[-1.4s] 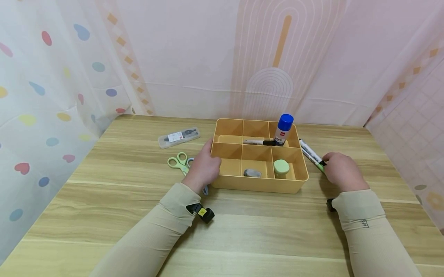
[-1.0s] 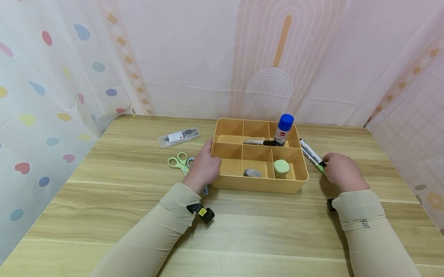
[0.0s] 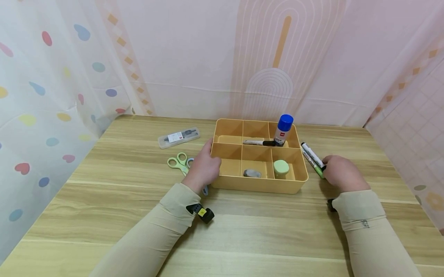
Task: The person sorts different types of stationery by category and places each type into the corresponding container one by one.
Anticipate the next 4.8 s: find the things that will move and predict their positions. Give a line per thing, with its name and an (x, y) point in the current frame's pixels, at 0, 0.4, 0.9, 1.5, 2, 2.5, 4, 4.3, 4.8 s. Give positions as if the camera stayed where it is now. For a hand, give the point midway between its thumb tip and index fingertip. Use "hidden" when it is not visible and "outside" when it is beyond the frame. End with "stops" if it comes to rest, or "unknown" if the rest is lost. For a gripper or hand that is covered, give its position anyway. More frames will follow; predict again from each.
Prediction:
white marker with black cap: (315, 157) (316, 159) (319, 155) (320, 146) (316, 139) (310, 137) (286, 138) (284, 140) (277, 141)
right hand: (315, 167) (315, 169) (318, 167) (315, 162) (309, 156) (301, 151) (283, 150) (282, 151) (279, 150)

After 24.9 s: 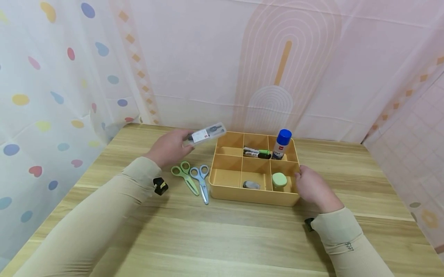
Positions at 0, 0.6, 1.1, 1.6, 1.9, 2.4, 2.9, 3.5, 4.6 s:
clear plastic compass case: (205, 135) (217, 141) (219, 145) (221, 146) (222, 146) stops
left hand: (186, 141) (195, 145) (198, 146) (203, 144) (205, 144) (208, 143) (210, 144) (209, 142) (187, 156)

